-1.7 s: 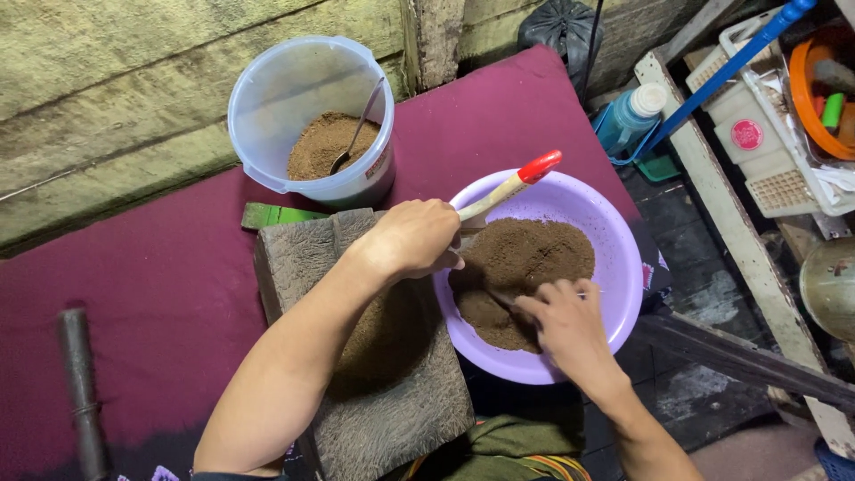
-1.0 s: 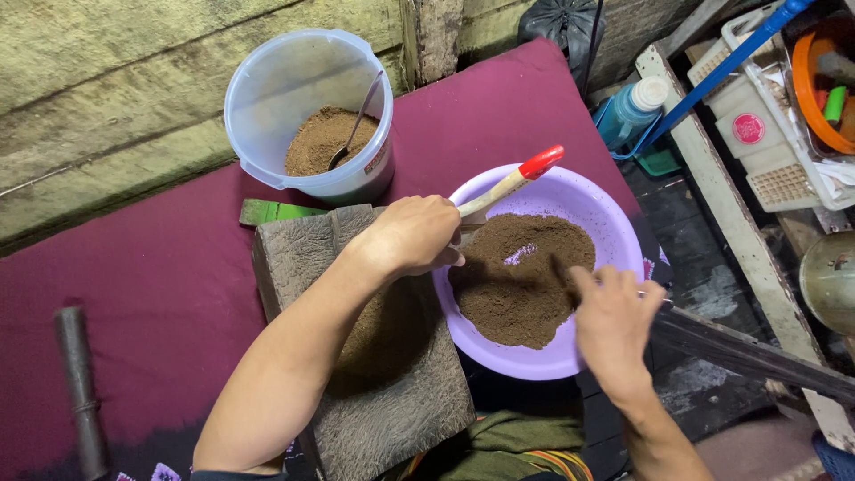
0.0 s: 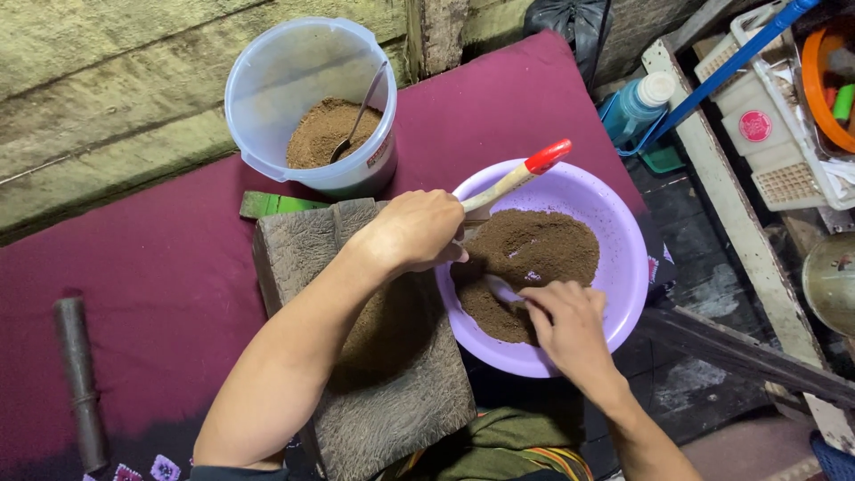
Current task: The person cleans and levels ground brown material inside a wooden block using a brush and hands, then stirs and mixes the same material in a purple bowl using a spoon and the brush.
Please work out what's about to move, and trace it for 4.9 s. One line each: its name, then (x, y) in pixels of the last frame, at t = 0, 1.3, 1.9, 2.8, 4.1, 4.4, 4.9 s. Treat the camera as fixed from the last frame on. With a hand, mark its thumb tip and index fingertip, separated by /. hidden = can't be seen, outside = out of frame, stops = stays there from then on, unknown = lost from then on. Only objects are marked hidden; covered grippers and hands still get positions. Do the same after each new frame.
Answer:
paintbrush with red-tipped cream handle: (502, 186) (498, 187) (524, 206) (525, 216) (220, 480) outside outside
short metal spoon: (514, 295) (551, 273) (539, 288) (550, 295) (360, 267) (321, 267) (344, 323)
left hand: (453, 254)/(453, 242) (453, 253)/(455, 243) (456, 261)/(457, 254) (476, 280)/(468, 266) (255, 425)/(253, 408) (250, 447)/(241, 428) (255, 434)/(239, 421)
right hand: (529, 306)/(521, 299) (574, 289)/(562, 273) (551, 302)/(548, 290) (579, 315)/(571, 302) (398, 261)/(373, 252) (367, 263)/(339, 252) (373, 303)/(345, 294)

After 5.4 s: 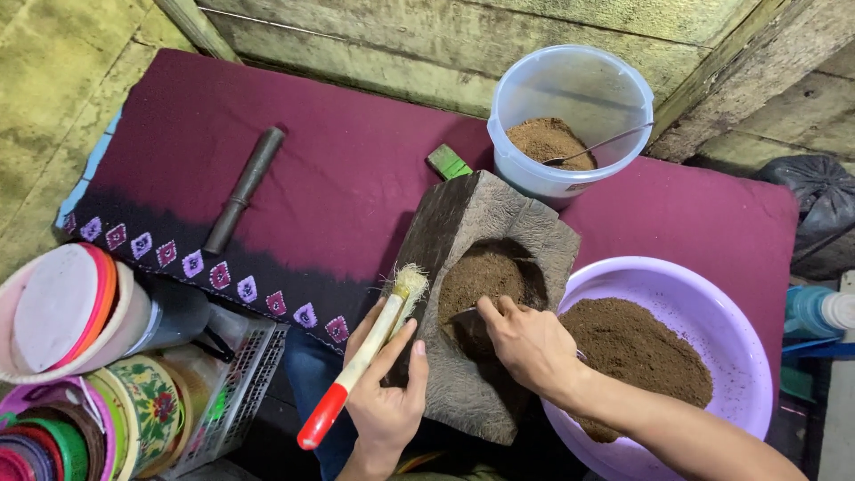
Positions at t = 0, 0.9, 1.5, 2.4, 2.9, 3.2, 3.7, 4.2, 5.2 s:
short metal spoon: (469, 311) (495, 274) (496, 290) (494, 255) (501, 291) (490, 267) (492, 255) (490, 260) (498, 260)
right hand: (499, 324)/(491, 312) (528, 295)/(514, 270) (520, 308)/(513, 282) (528, 275)/(513, 253) (522, 302)/(514, 273) (515, 283)/(510, 268) (518, 273)/(512, 254) (510, 278)/(508, 260) (526, 278)/(518, 260)

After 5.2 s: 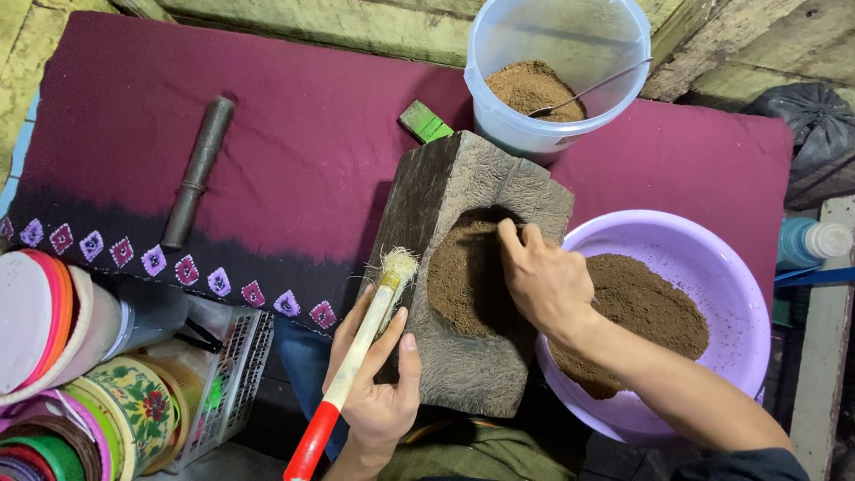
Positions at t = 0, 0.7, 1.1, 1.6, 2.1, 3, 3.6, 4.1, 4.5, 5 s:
short metal spoon: (490, 231) (493, 253) (489, 238) (483, 265) (480, 270) (485, 264) (472, 265) (469, 249) (474, 230) (471, 251)
right hand: (522, 248)/(512, 229) (525, 268)/(519, 252) (516, 250)/(512, 233) (519, 279)/(507, 260) (524, 280)/(505, 263) (530, 265)/(511, 254) (490, 275)/(495, 259) (492, 266)/(493, 255) (501, 243)/(497, 230) (494, 259)/(492, 246)

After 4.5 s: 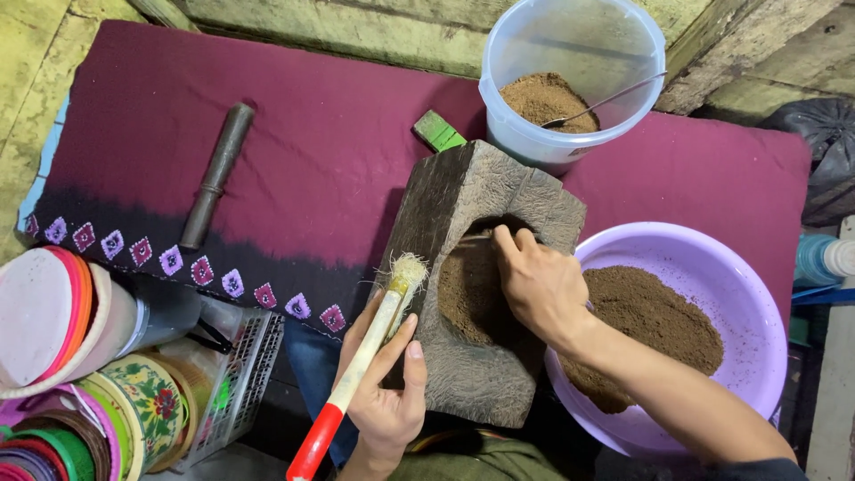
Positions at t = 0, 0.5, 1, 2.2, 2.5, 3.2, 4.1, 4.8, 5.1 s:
paintbrush with red-tipped cream handle: (366, 351) (366, 351) (368, 349) (367, 349) (369, 348) (371, 348) (329, 352) (327, 344) (340, 347)
short metal spoon: (484, 238) (480, 259) (471, 283) (472, 238) (473, 281) (486, 230) (489, 284) (489, 232) (478, 257)
left hand: (413, 342)/(413, 319) (415, 341)/(413, 318) (414, 340)/(414, 317) (415, 338)/(415, 315) (415, 337)/(415, 314) (415, 338)/(414, 318) (380, 339)/(394, 314) (392, 331)/(384, 306) (399, 334)/(399, 312)
right hand: (510, 252)/(507, 238) (503, 268)/(502, 255) (503, 291)/(489, 267) (509, 252)/(496, 238) (508, 291)/(490, 266) (515, 249)/(504, 230) (498, 285)/(507, 280) (505, 237)/(515, 238) (490, 265)/(500, 264)

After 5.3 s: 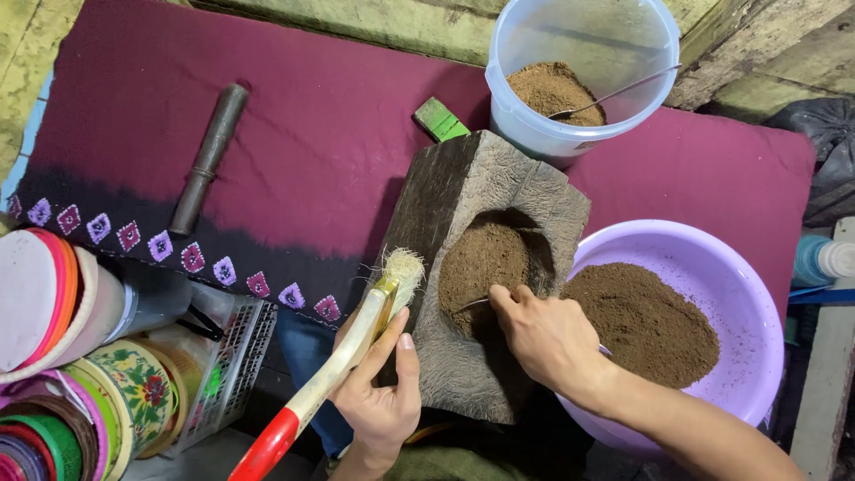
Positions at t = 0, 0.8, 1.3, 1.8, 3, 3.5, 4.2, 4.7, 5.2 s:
paintbrush with red-tipped cream handle: (347, 353) (344, 358) (342, 356) (347, 355) (348, 350) (349, 348) (347, 349) (348, 362) (520, 362)
short metal spoon: (481, 302) (467, 279) (457, 309) hidden (456, 294) (512, 264) (492, 302) (525, 289) (645, 336)
left hand: (403, 335)/(404, 313) (404, 341)/(407, 318) (402, 338)/(405, 314) (403, 339)/(408, 316) (407, 337)/(413, 316) (409, 338)/(413, 317) (411, 338)/(412, 315) (444, 352)/(428, 340) (530, 416)/(509, 398)
right hand: (511, 309)/(505, 300) (483, 292)/(492, 283) (483, 307)/(477, 292) (483, 282)/(478, 261) (501, 301)/(477, 279) (530, 279)/(521, 258) (517, 304)/(514, 313) (536, 302)/(543, 297) (656, 349)/(664, 345)

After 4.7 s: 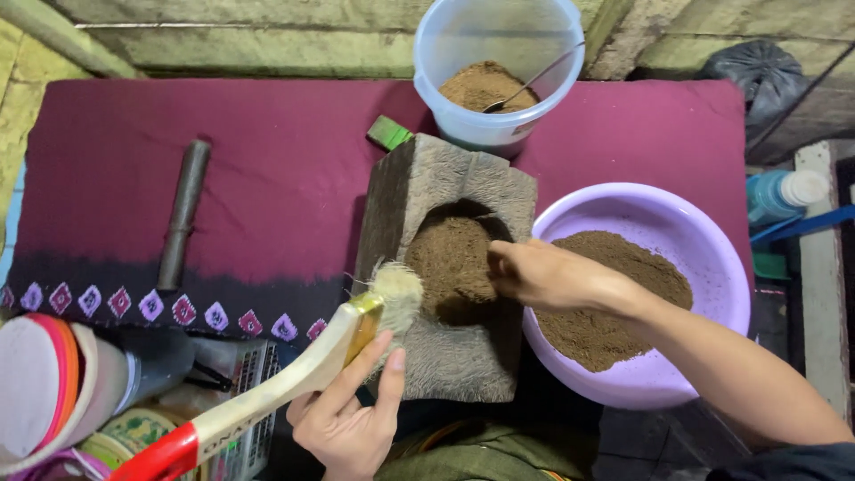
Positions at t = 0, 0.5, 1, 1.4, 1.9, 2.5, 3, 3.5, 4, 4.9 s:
paintbrush with red-tipped cream handle: (307, 374) (481, 345) (448, 295) (371, 316) (357, 269) (353, 261) (372, 234) (389, 222) (383, 220) (377, 221)
short metal spoon: (481, 277) (609, 299) (633, 277) (511, 260) (446, 258) (449, 244) (450, 266) (444, 296) (441, 286) (498, 245)
left hand: (400, 348)/(380, 339) (497, 393)/(478, 381) (487, 300)/(470, 253) (432, 283)/(428, 254) (409, 262)/(421, 252) (390, 247)/(393, 230) (424, 254)/(401, 224) (423, 252)/(412, 230) (425, 251)/(410, 230) (426, 244)/(405, 220)
right hand: (493, 286)/(499, 281) (621, 309)/(629, 304) (663, 315)/(659, 273) (525, 283)/(520, 284) (478, 260)/(465, 244) (474, 249)/(465, 236) (480, 274)/(464, 251) (463, 296)/(457, 274) (468, 282)/(453, 262) (525, 252)/(519, 246)

